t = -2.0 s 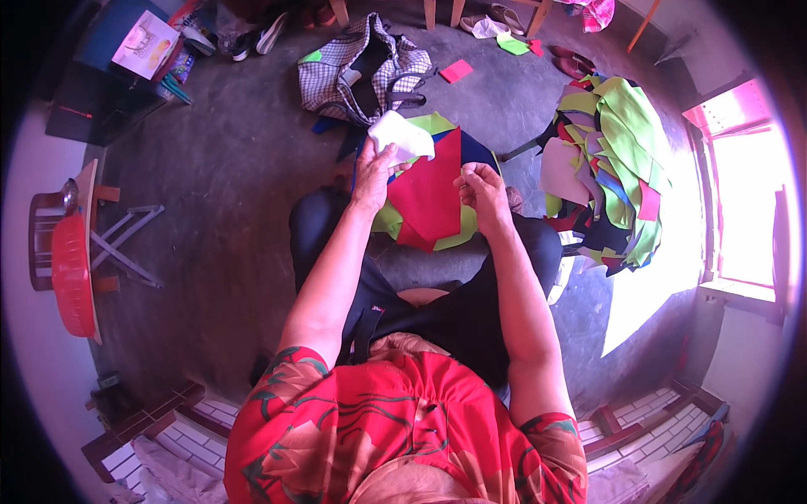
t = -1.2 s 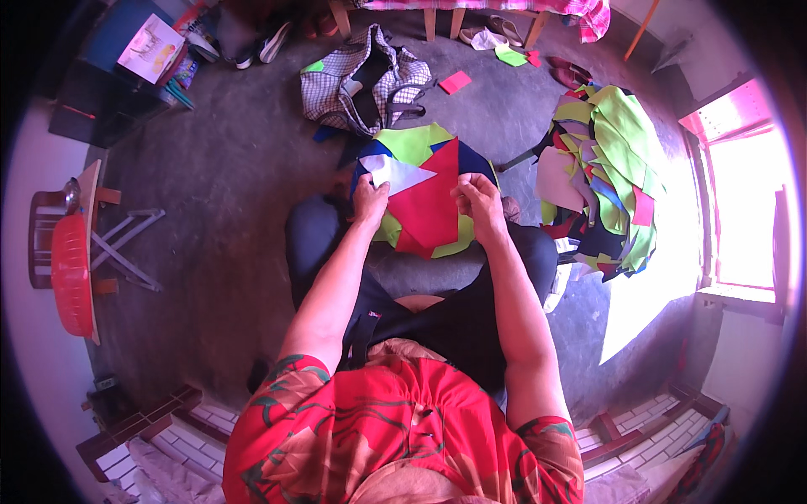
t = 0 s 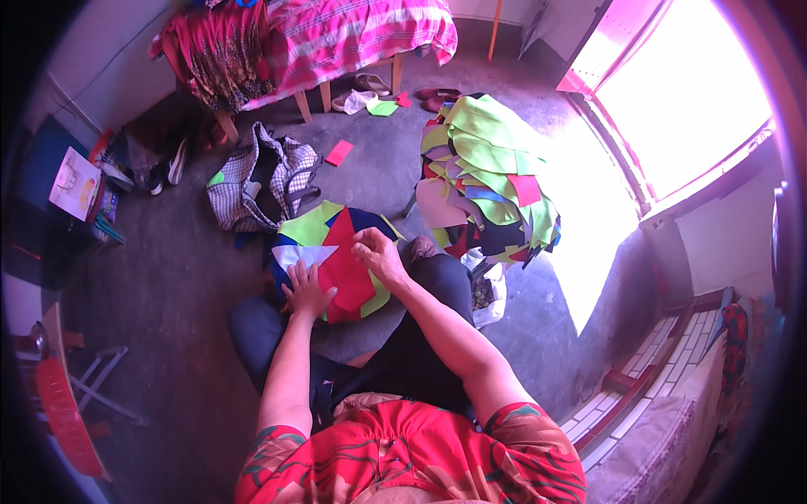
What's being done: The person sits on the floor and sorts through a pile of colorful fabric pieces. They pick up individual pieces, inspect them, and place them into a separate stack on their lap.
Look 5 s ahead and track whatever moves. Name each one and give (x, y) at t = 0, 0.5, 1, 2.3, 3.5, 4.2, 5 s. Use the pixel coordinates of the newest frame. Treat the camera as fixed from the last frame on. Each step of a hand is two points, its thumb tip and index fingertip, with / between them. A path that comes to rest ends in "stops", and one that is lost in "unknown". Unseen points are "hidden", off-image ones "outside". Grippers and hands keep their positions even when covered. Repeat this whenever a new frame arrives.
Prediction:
right hand: (356, 244)/(356, 240) (503, 172)/(517, 139) (509, 175)/(513, 145) (508, 151)/(510, 150) (512, 141)/(521, 141) (515, 144)/(526, 134) (552, 124)/(555, 122)

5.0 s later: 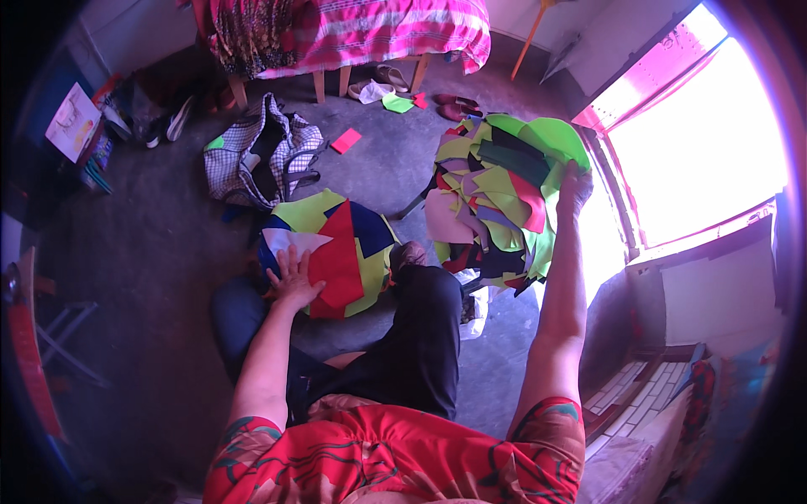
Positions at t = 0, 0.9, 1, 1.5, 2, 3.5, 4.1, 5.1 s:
large lime green fabric piece: hidden hidden hidden hidden hidden (368, 249) (371, 252) (349, 273)
left hand: (323, 284)/(305, 251) (347, 279)/(345, 245) (315, 272)/(315, 245) (292, 258)/(296, 242) (270, 265)/(281, 246) (348, 267)/(350, 261) (360, 284)/(364, 276) (299, 269)/(318, 266)
right hand: (573, 160)/(576, 158) (402, 230)/(392, 227) (384, 235)/(371, 230) (349, 237)/(335, 239) (318, 285)/(317, 290) (319, 375)/(322, 373) (323, 377)/(320, 375) (333, 258)/(317, 260)

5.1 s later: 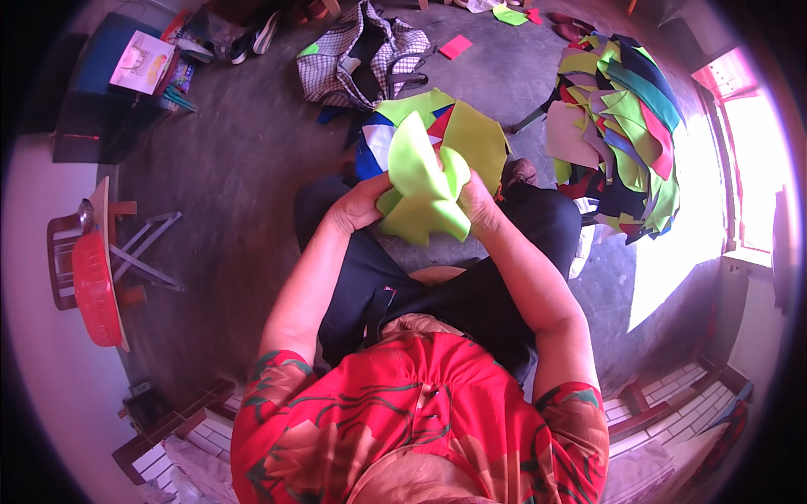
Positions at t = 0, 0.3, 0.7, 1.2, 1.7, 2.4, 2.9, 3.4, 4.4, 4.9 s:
broad lime green fabric piece: hidden hidden hidden (390, 177) (388, 166) (402, 168) (402, 168) (420, 185) stops
rounded lime green fabric piece: hidden hidden hidden (494, 130) (516, 121) (518, 122) (514, 122) (468, 139) (420, 150) (429, 89)
left hand: (399, 169)/(421, 168) (408, 174)/(421, 157) (401, 165)/(411, 155) (385, 149)/(397, 150) (361, 135)/(374, 135) (373, 170)/(367, 158) (381, 176)/(357, 162) (445, 183)/(410, 147) (391, 149)/(399, 146) (397, 79)/(410, 74)
right hand: (440, 159)/(421, 160) (456, 147)/(442, 144) (450, 146)/(443, 140) (499, 126)/(491, 124) (524, 120)/(517, 120) (526, 119)/(520, 118) (520, 119)/(513, 118) (470, 130)/(464, 129) (480, 133)/(479, 125) (480, 130)/(483, 121)

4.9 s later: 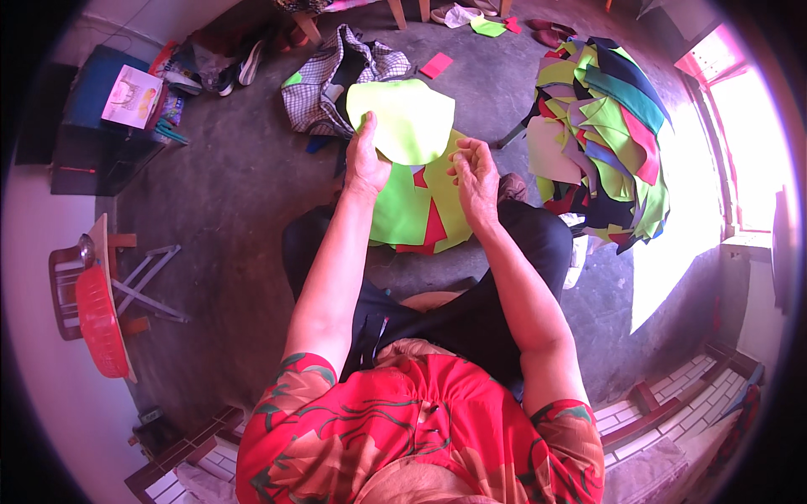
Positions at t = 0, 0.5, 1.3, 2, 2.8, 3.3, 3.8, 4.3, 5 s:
rounded lime green fabric piece: (403, 120) (407, 155) (399, 152) stops
teal fabric strip: (625, 96) (625, 96) (625, 96) (625, 96) (625, 96) (624, 96) (699, 144) (518, 145) (429, 188)
small lime green fabric piece: hidden hidden hidden hidden hidden hidden (688, 167) (505, 200) (425, 229)
left hand: (370, 113)/(385, 105) (384, 169)/(369, 162) (367, 199)/(367, 193) (377, 200)/(376, 193) (375, 203)/(374, 196) (376, 204)/(375, 196) (380, 204)/(378, 195) (394, 204)/(396, 194) (412, 212)/(416, 193)
right hand: (458, 156)/(460, 146) (453, 158)/(455, 148) (449, 166)/(446, 160) (659, 144)/(670, 136) (655, 130)/(657, 128) (658, 131)/(661, 126) (718, 156)/(720, 148) (559, 131)/(535, 115) (440, 165)/(427, 163)

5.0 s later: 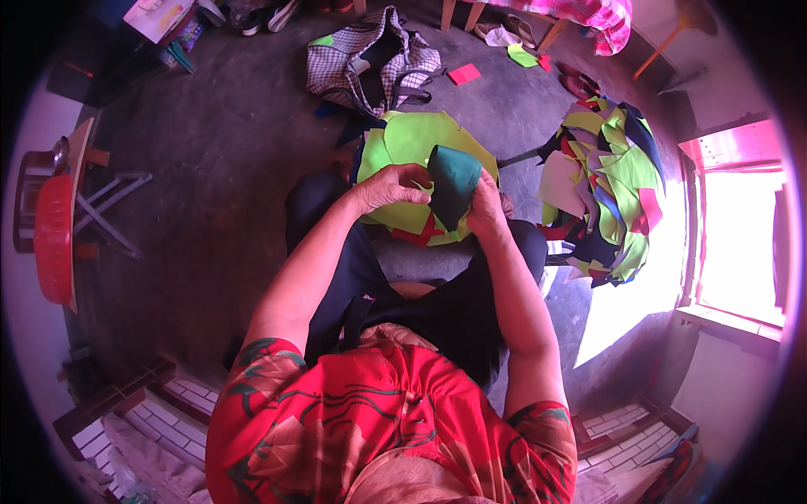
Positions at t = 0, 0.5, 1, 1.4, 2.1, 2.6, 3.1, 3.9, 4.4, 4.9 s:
teal fabric strip: (453, 183) (444, 184) (437, 181) (425, 183) (436, 184) (400, 186) (414, 182) (451, 181) (434, 210) (426, 213)
small lime green fabric piece: (435, 219) (444, 228) hidden hidden hidden hidden hidden (491, 199) (497, 223) (492, 196)
left hand: (428, 200)/(434, 184) (432, 212)/(436, 198) (422, 188)/(428, 184) (414, 180)/(420, 173) (422, 200)/(423, 193) (404, 172)/(409, 169) (404, 175)/(414, 174) (407, 193)/(407, 190) (392, 215)/(391, 203) (398, 206)/(396, 183)
right hand: (468, 165)/(456, 159) (463, 169)/(452, 167) (462, 166)/(456, 162) (458, 167)/(457, 164) (471, 165)/(470, 160) (467, 172)/(475, 162) (415, 212)/(428, 179) (512, 165)/(509, 166) (503, 199)/(512, 190) (513, 173)/(515, 162)

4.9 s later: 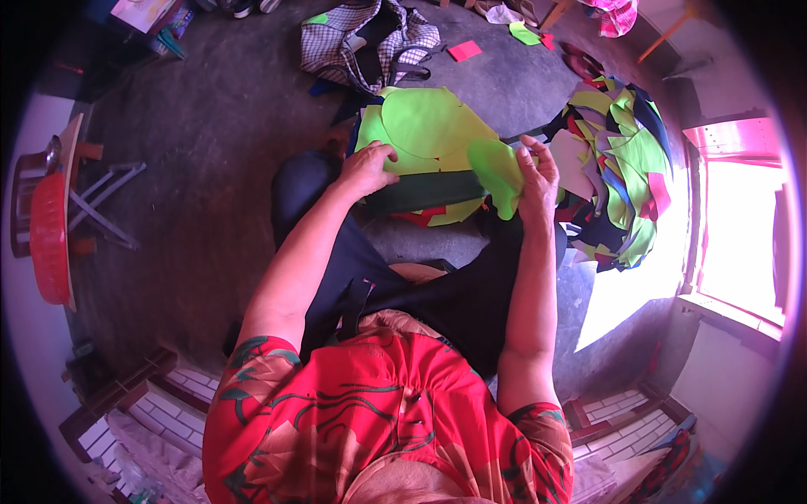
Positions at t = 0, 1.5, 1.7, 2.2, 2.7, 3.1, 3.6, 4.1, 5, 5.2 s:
teal fabric strip: (426, 192) hidden (492, 183) stops
small lime green fabric piece: (497, 174) (430, 190) stops
small red fabric piece: (658, 194) (658, 194) (658, 194) (658, 194) (658, 194) (658, 194) (658, 194) (658, 194) (657, 206) (679, 239)
left hand: (397, 185)/(395, 160) (402, 177)/(407, 158) (395, 195)/(407, 182) (418, 169)/(424, 153) outside outside outside (326, 181)/(317, 155) stops
right hand: (519, 150)/(520, 139) (451, 177)/(449, 162) (432, 206)/(431, 186) (433, 183)/(435, 174) (424, 195)/(422, 176) (426, 193)/(426, 180) (426, 195)/(426, 179) (471, 167)/(477, 144) (652, 217)/(657, 218) (671, 238)/(672, 235)

